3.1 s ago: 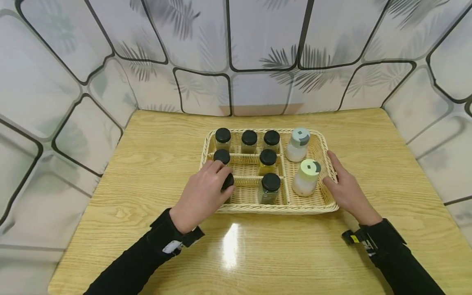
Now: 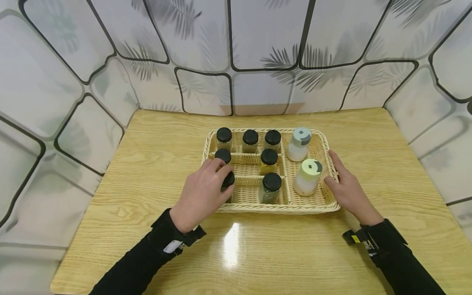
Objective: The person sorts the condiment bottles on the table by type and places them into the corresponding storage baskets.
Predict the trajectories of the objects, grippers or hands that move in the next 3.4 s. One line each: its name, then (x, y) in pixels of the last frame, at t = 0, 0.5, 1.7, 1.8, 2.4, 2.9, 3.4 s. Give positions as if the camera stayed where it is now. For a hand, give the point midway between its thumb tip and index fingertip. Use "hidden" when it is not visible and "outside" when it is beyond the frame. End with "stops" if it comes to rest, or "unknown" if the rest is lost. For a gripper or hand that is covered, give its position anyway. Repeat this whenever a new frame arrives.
left hand: (233, 177) (228, 168) (207, 162) (207, 162) (206, 161) (207, 156) (207, 151)
right hand: (328, 161) (328, 161) (328, 161) (327, 161) (327, 160) (325, 155) (324, 150)

